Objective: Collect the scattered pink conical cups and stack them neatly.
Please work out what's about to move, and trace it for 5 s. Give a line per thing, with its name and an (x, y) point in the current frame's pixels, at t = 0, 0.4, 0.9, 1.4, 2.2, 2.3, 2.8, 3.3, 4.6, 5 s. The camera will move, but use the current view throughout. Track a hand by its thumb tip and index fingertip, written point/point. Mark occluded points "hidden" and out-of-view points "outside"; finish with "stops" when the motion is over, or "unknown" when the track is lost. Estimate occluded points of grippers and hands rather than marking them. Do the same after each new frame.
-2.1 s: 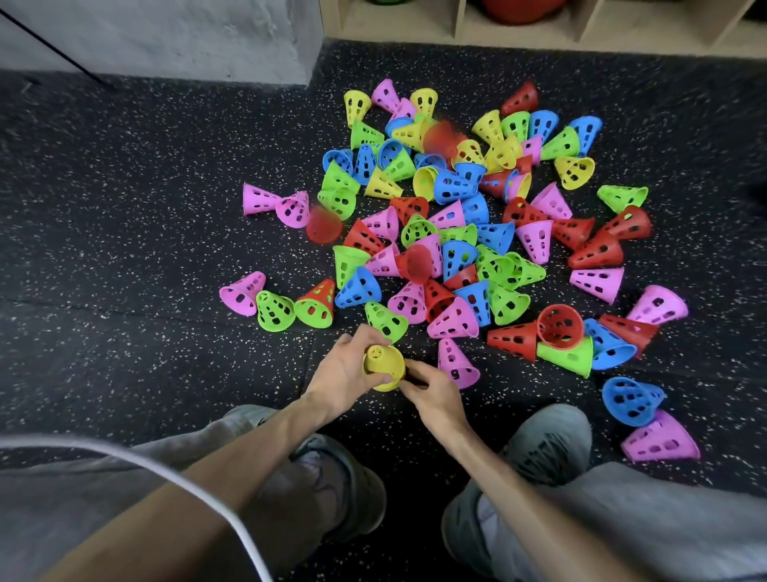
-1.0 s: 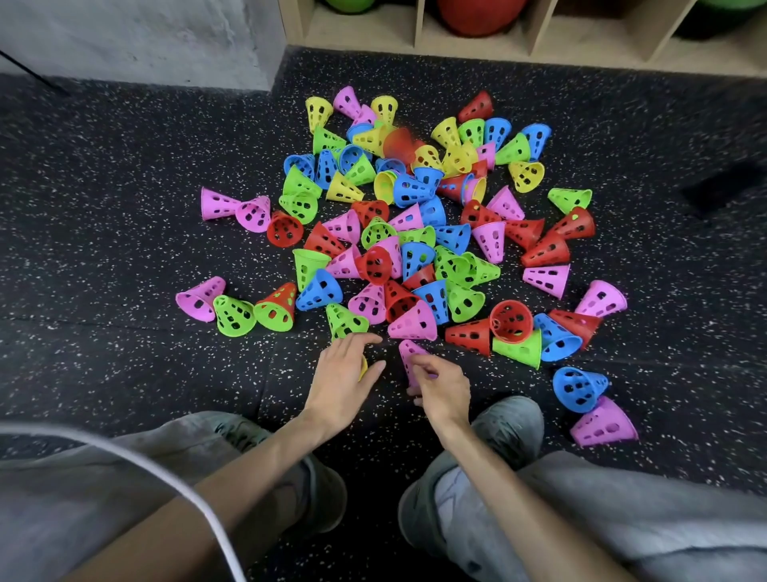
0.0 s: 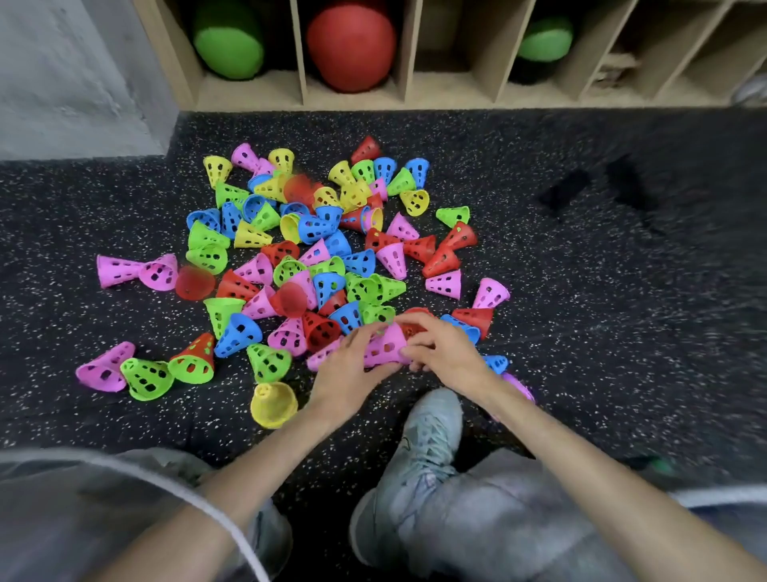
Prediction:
pink cone cup stack: (386, 347) (414, 354) (419, 356) (404, 355) (394, 347) (394, 350) (398, 354) (398, 354) (390, 351) (390, 354)
pink perforated cone cup: (518, 388) (518, 388) (504, 401) (485, 347) hidden hidden hidden hidden hidden hidden
pink perforated cone cup: (324, 356) (324, 356) (324, 356) (324, 356) (324, 356) (324, 356) (336, 359) (348, 367) hidden hidden
left hand: (397, 362)/(385, 323) (417, 369)/(400, 327) (423, 375)/(404, 336) (412, 373)/(391, 340) (405, 367)/(385, 339) (403, 372)/(386, 341) (340, 381)/(337, 340) (355, 384)/(342, 347) (361, 338)/(351, 312) (301, 355)/(294, 343)
right hand: (402, 353)/(393, 321) (507, 368)/(492, 350) (514, 382)/(502, 360) (502, 339)/(486, 312) (414, 361)/(410, 338) (414, 362)/(408, 341) (418, 362)/(414, 343) (417, 361)/(412, 343) (407, 358)/(401, 341) (406, 362)/(400, 344)

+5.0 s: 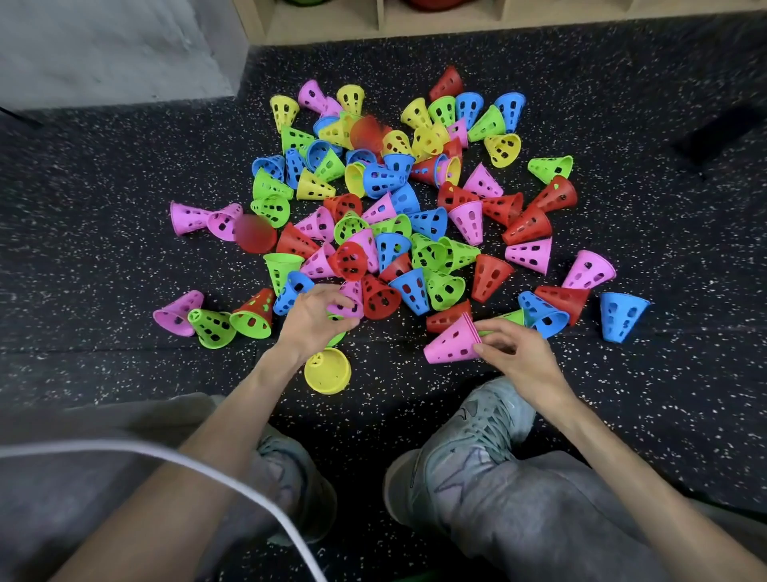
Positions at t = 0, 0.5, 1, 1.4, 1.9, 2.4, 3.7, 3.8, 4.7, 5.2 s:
pink cone cup stack: (455, 342) (458, 336) (464, 315) (463, 319) (463, 325) (467, 337) (481, 317) (488, 315) (382, 303) (394, 315)
pink perforated cone cup: (348, 300) (369, 294) (421, 317) (440, 322) hidden hidden hidden hidden hidden hidden
pink perforated cone cup: (588, 270) (588, 270) (588, 270) (588, 270) (588, 270) (592, 269) (503, 303) hidden hidden hidden
left hand: (356, 324)/(350, 310) (379, 314)/(366, 278) (447, 343)/(432, 294) (477, 355)/(456, 289) (482, 341)/(465, 290) (486, 353)/(467, 308) (498, 334)/(478, 289) (506, 332)/(483, 286) (400, 306)/(374, 277) (408, 320)/(387, 286)
right hand: (474, 349)/(468, 327) (477, 341)/(472, 321) (487, 322)/(486, 299) (479, 326)/(479, 304) (480, 329)/(475, 310) (565, 295)/(554, 273) (525, 315)/(513, 295) (516, 319)/(503, 300) (487, 281)/(474, 262) (520, 277)/(514, 254)

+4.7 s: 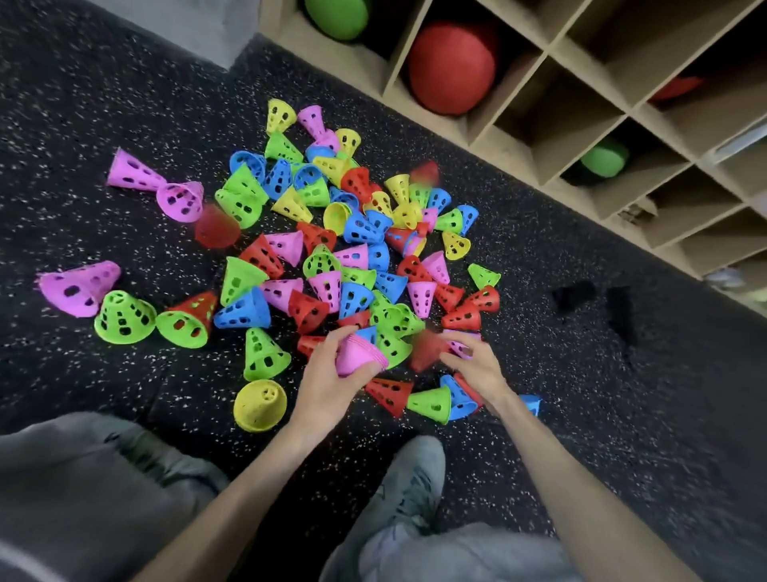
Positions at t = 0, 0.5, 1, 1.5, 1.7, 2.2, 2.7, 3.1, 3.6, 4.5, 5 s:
pink cone cup stack: (360, 356) (361, 369) (372, 361) (335, 342) (321, 337) (312, 345) (339, 348) (344, 352) (346, 353) (363, 301) (292, 294)
pink perforated cone cup: (460, 343) (459, 340) (434, 314) hidden hidden hidden hidden hidden hidden hidden hidden
pink perforated cone cup: (282, 294) (282, 294) (282, 294) (282, 294) (282, 294) (282, 294) (282, 294) (282, 294) (289, 297) (313, 329) hidden
left hand: (379, 366)/(357, 328) (375, 378)/(361, 339) (388, 373)/(373, 330) (352, 354)/(322, 304) (339, 347)/(303, 296) (332, 360)/(307, 312) (307, 323)/(299, 309) (300, 320)/(298, 295) (281, 307)/(290, 297) (310, 312)/(313, 310) (286, 281)/(292, 264)
right hand: (440, 360)/(434, 340) (454, 360)/(454, 339) (455, 320)/(447, 304) (356, 331)/(344, 318) (344, 329)/(331, 317) (320, 355)/(320, 325) (355, 345)/(360, 322) (360, 350)/(364, 330) (362, 354)/(367, 333) (379, 304)/(387, 278) (292, 298)/(300, 268)

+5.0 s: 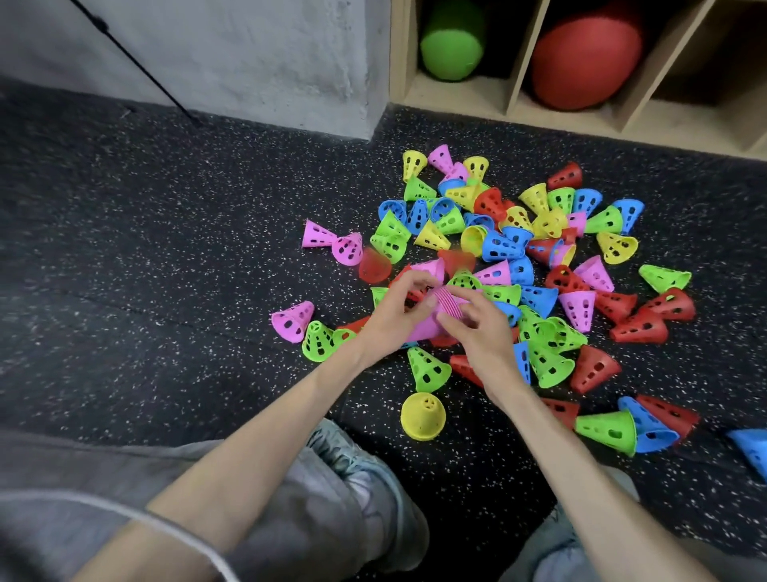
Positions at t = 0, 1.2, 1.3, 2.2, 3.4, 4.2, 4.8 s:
pink cone cup stack: (439, 312) (366, 329) (366, 325) (419, 312) (414, 328) (420, 337) (426, 335)
pink perforated cone cup: (292, 322) (295, 311) (302, 294) (379, 300) hidden hidden hidden
pink perforated cone cup: (470, 307) (470, 307) (470, 307) (470, 307) (468, 309) (467, 337) (441, 311)
left hand: (433, 301)/(436, 286) (302, 313)/(281, 303) (310, 298)/(284, 287) (394, 320)/(364, 280) (428, 340)/(411, 302) (436, 351)/(420, 313) (440, 347)/(415, 306)
right hand: (439, 315)/(444, 288) (379, 331)/(376, 304) (379, 327)/(378, 301) (420, 311)/(437, 291) (470, 316)/(456, 297) (480, 323)/(470, 320) (456, 308)/(455, 304)

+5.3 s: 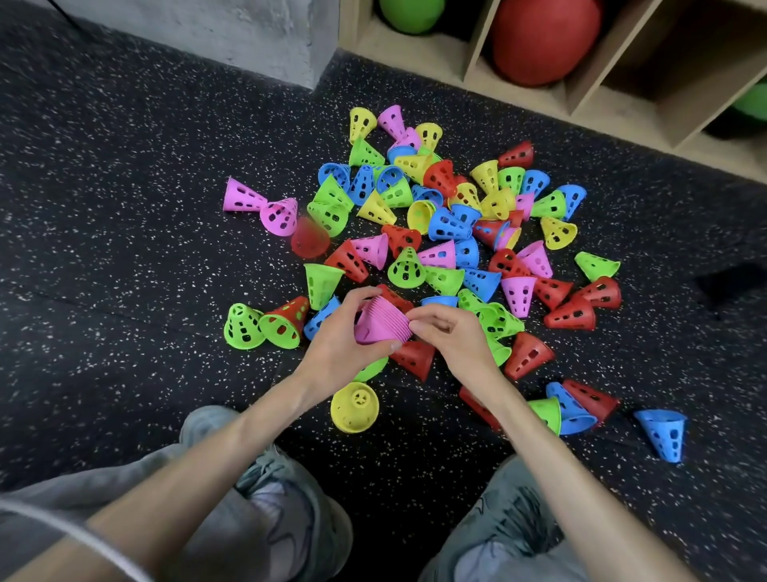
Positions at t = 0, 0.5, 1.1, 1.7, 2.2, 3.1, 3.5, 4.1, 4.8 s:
pink cone cup stack: (382, 323) (414, 344) (411, 354) (407, 348) (401, 343) (399, 321) (435, 272) (447, 268) (386, 268)
pink perforated cone cup: (518, 295) (518, 295) (520, 301) (454, 280) (399, 314) hidden hidden hidden hidden
pink perforated cone cup: (372, 250) (372, 250) (372, 250) (372, 250) (372, 250) (372, 250) (372, 250) (385, 250) (355, 297)
left hand: (399, 343)/(381, 291) (433, 366)/(410, 310) (429, 371)/(403, 322) (427, 362)/(393, 319) (419, 349)/(377, 304) (420, 331)/(383, 292) (392, 274)/(387, 257) (383, 264)/(379, 253) (360, 296)/(359, 286)
right hand: (410, 326)/(404, 319) (507, 300)/(501, 292) (524, 304)/(524, 279) (473, 268)/(465, 275) (403, 311)/(404, 313) (406, 325)/(410, 325) (443, 271)/(440, 265) (452, 268)/(451, 271) (390, 267)/(390, 268)

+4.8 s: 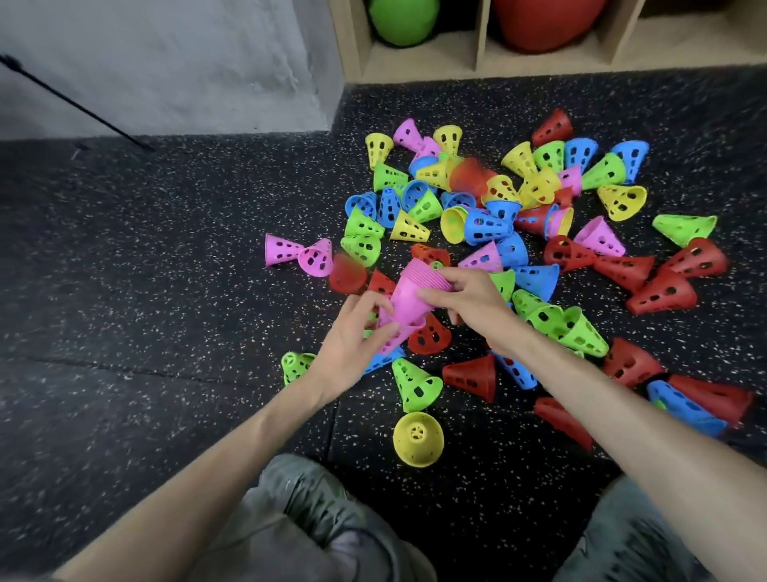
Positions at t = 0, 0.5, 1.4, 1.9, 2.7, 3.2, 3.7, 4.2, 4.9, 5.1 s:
pink cone cup stack: (417, 292) (380, 328) (390, 337) (397, 337) (379, 318) (370, 309) (377, 289) (395, 281) (373, 228) (360, 200)
pink perforated cone cup: (316, 257) (316, 257) (316, 257) (316, 257) (316, 257) (316, 257) (316, 257) (317, 252) (337, 288) (335, 305)
left hand: (396, 326)/(393, 317) (388, 328)/(371, 288) (401, 333)/(381, 300) (409, 338)/(388, 301) (388, 320)/(356, 288) (375, 307)/(347, 284) (330, 261)/(333, 255) (340, 252)/(329, 237) (319, 276)/(323, 270) (318, 288)/(321, 288)
right hand: (420, 290)/(422, 291) (388, 315)/(383, 320) (486, 269)/(484, 254) (493, 251)/(478, 246) (387, 291)/(379, 288) (378, 317)/(357, 278) (377, 291)/(365, 252) (398, 282)/(390, 241) (375, 228)/(373, 176) (364, 201)/(359, 144)

